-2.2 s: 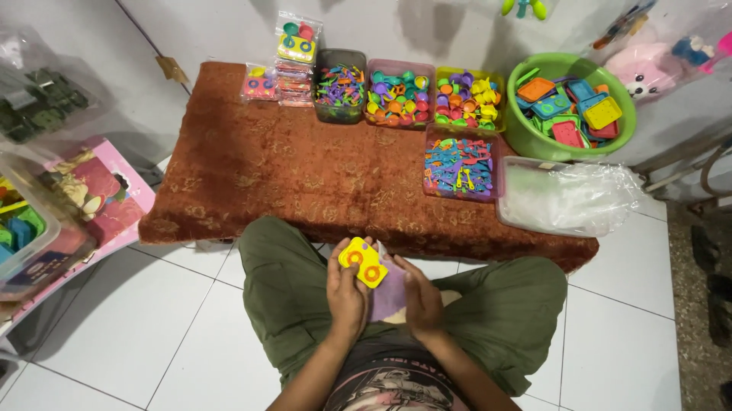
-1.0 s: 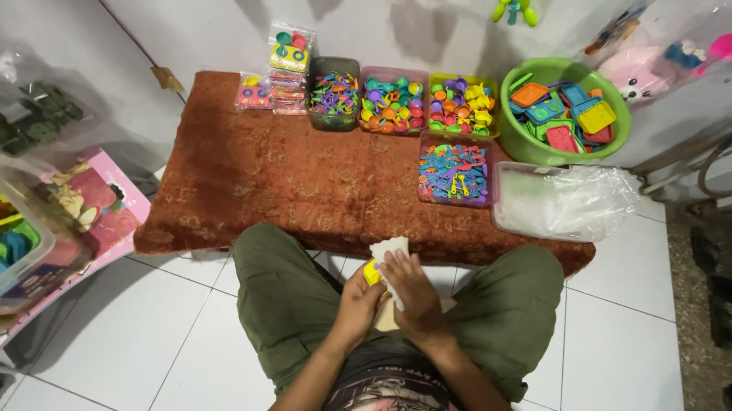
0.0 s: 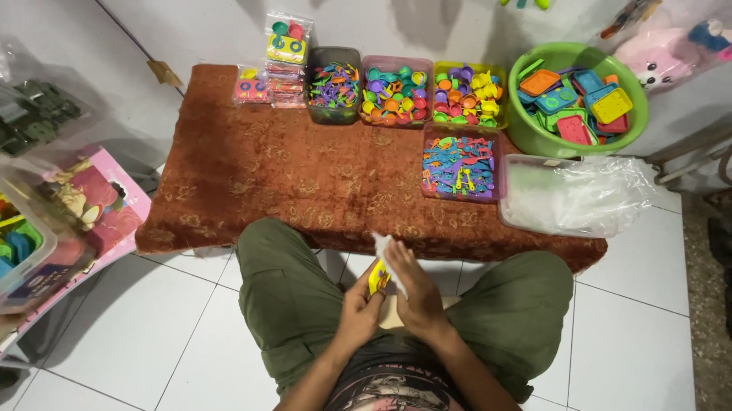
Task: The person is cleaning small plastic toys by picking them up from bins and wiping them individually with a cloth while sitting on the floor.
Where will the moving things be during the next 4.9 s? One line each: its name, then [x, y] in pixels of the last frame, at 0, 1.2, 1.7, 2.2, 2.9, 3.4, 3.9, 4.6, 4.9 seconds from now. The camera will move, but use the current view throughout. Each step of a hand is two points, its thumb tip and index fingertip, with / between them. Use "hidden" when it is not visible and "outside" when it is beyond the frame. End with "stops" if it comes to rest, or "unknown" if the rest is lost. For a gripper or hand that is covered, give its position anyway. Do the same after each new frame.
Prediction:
yellow toy stove: [377, 277] [381, 269] [374, 270] [369, 266] [375, 267] [372, 275] [375, 268] [393, 284] [398, 296]
purple and white cloth: [385, 256] [392, 258] [396, 261] [386, 272] [395, 289] [385, 263] [390, 263] [408, 274] [426, 270]
left hand: [382, 298]/[381, 260] [379, 300]/[377, 258] [377, 284]/[371, 254] [359, 273]/[363, 251] [368, 274]/[367, 252] [386, 279]/[365, 254] [387, 289]/[371, 246] [411, 314]/[393, 261] [412, 333]/[401, 270]
right hand: [405, 283]/[388, 249] [404, 285]/[397, 246] [402, 289]/[388, 255] [400, 291]/[389, 256] [408, 281]/[396, 251] [400, 288]/[389, 255] [394, 298]/[385, 261] [419, 266]/[406, 244] [440, 242]/[430, 227]

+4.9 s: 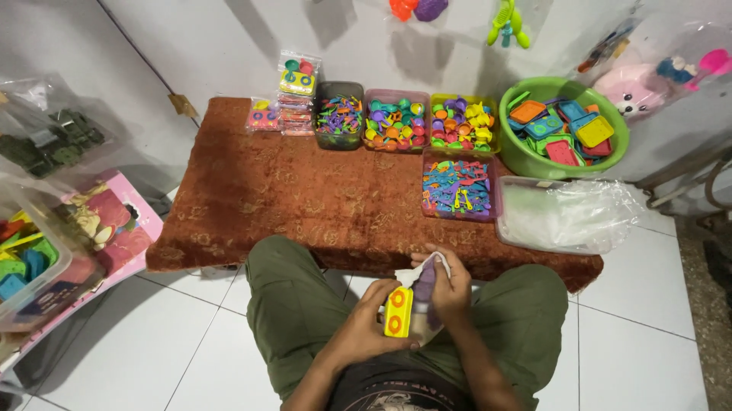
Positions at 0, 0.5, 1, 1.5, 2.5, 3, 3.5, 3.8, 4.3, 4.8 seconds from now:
yellow toy stove: [398, 312] [392, 296] [381, 287] [383, 292] [381, 281] [389, 215] [384, 165] [380, 167] [376, 176] [378, 190]
purple and white cloth: [424, 288] [416, 286] [420, 292] [398, 286] [392, 262] [404, 211] [409, 171] [409, 143] [389, 161] [391, 161]
left hand: [413, 347]/[400, 287] [407, 317]/[393, 258] [403, 312]/[372, 247] [373, 273]/[384, 258] [359, 255]/[395, 250] [369, 201]/[396, 187] [366, 153]/[386, 146] [356, 152]/[383, 148] [357, 162]/[385, 164] [363, 161]/[373, 172]
right hand: [436, 260]/[427, 247] [402, 287]/[402, 267] [422, 283]/[416, 269] [400, 297]/[392, 269] [387, 286]/[382, 257] [397, 234]/[392, 206] [421, 160]/[413, 152] [406, 164]/[401, 152] [391, 182]/[385, 168] [391, 180]/[384, 164]

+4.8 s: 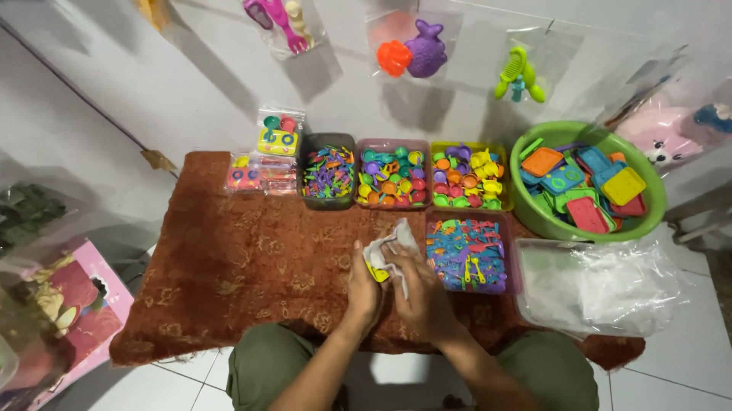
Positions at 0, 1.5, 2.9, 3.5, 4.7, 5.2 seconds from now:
purple and white cloth: [391, 251] [390, 266] [393, 287] [395, 301] [398, 280] [397, 289]
left hand: [358, 239]/[372, 244] [351, 249]/[383, 238] [368, 257]/[391, 241] [358, 248]/[388, 234] [366, 253]/[382, 252] [366, 242]/[401, 263]
right hand: [392, 274]/[383, 256] [390, 296]/[375, 278] [386, 289]/[378, 273] [407, 264]/[400, 264] [390, 270]/[382, 260] [390, 276]/[383, 266]

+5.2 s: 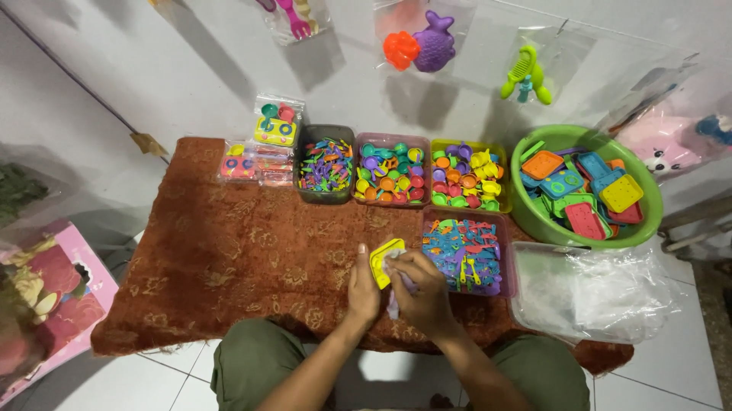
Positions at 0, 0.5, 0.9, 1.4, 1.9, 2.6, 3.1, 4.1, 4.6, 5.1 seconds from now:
yellow toy stove: [385, 263] [370, 250] [385, 262] [396, 265] [405, 264] [395, 271] [407, 257] [393, 262] [393, 263] [394, 271]
purple and white cloth: [397, 285] [406, 265] [399, 264] [413, 265] [416, 279] [410, 282] [414, 288] [413, 255] [403, 249] [405, 260]
left hand: [366, 237]/[401, 259] [341, 233]/[370, 223] [366, 248]/[399, 232] [378, 256]/[406, 238] [406, 272]/[413, 240] [381, 248]/[392, 285] [401, 266]/[415, 250] [376, 249]/[403, 245] [388, 260]/[403, 236] [378, 257]/[409, 254]
right hand: [390, 271]/[383, 261] [437, 245]/[434, 240] [398, 260]/[405, 239] [409, 254]/[418, 248] [419, 256]/[417, 252] [405, 270]/[409, 257] [415, 263]/[417, 255] [414, 255]/[415, 252] [396, 263]/[405, 257] [406, 259]/[406, 264]

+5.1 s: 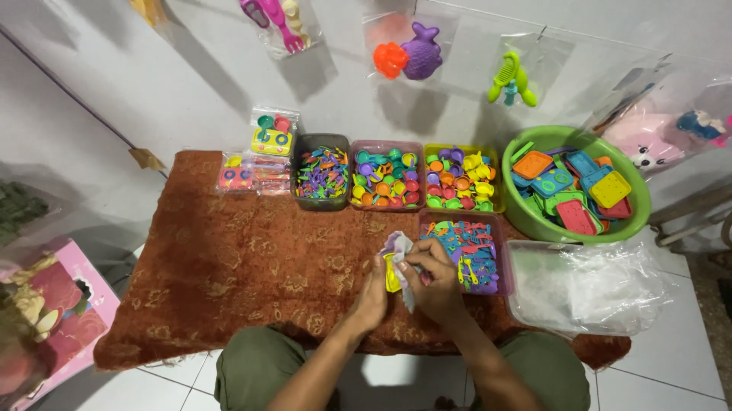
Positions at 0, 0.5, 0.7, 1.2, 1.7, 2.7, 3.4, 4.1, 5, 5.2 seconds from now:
yellow toy stove: [391, 274] [383, 272] [386, 299] [405, 361] [388, 364] [389, 381] [405, 400] [392, 385] [383, 387] [384, 397]
purple and white cloth: [401, 263] [401, 269] [398, 280] [401, 330] [403, 367] [397, 361] [395, 375] [414, 398] [402, 403] outside
left hand: [375, 261]/[405, 257] [360, 254]/[388, 258] [368, 274]/[384, 269] [389, 348]/[407, 318] [369, 357]/[404, 345] [371, 377]/[393, 344] outside/[405, 360] [367, 381]/[397, 348] [353, 385]/[388, 350] [362, 395]/[391, 359]
right hand: [402, 262]/[402, 267] [410, 261]/[405, 267] [391, 294]/[391, 296] [414, 358]/[413, 350] [410, 379]/[410, 371] [413, 372]/[408, 365] [414, 371]/[416, 364] [424, 381]/[429, 378] [405, 391]/[405, 388] [398, 399]/[395, 394]

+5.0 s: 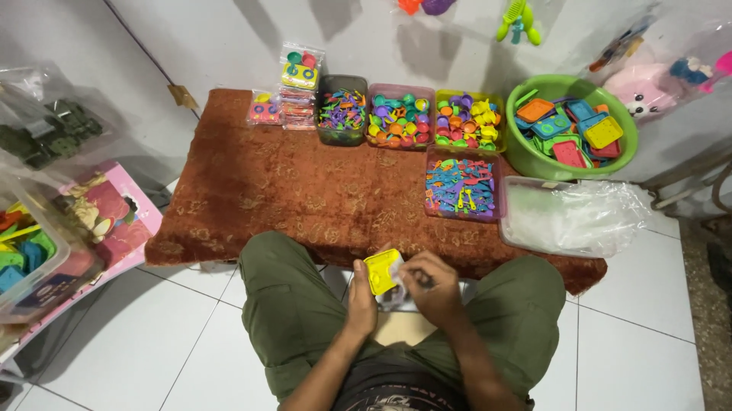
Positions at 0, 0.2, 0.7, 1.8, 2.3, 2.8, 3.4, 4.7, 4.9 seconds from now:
yellow toy stove: [383, 272] [384, 276] [378, 277] [382, 268] [382, 255] [386, 256] [393, 203] [378, 182] [378, 182]
purple and white cloth: [398, 285] [396, 292] [399, 291] [394, 291] [390, 273] [395, 288] [456, 263] [385, 211] [389, 208]
small orange toy cup: hidden hidden hidden hidden hidden hidden hidden [455, 128] [406, 176]
left hand: [359, 265]/[388, 248] [366, 269]/[391, 252] [362, 283]/[382, 248] [358, 262]/[390, 243] [366, 265]/[384, 237] [384, 272]/[386, 243] [410, 220]/[384, 178] [360, 197]/[377, 184] [367, 198]/[387, 192]
right hand: [401, 277]/[401, 273] [395, 280]/[393, 276] [409, 279]/[409, 275] [396, 293]/[391, 279] [388, 299]/[383, 279] [397, 285]/[390, 275] [481, 261]/[475, 253] [455, 137]/[458, 132] [412, 188]/[414, 184]

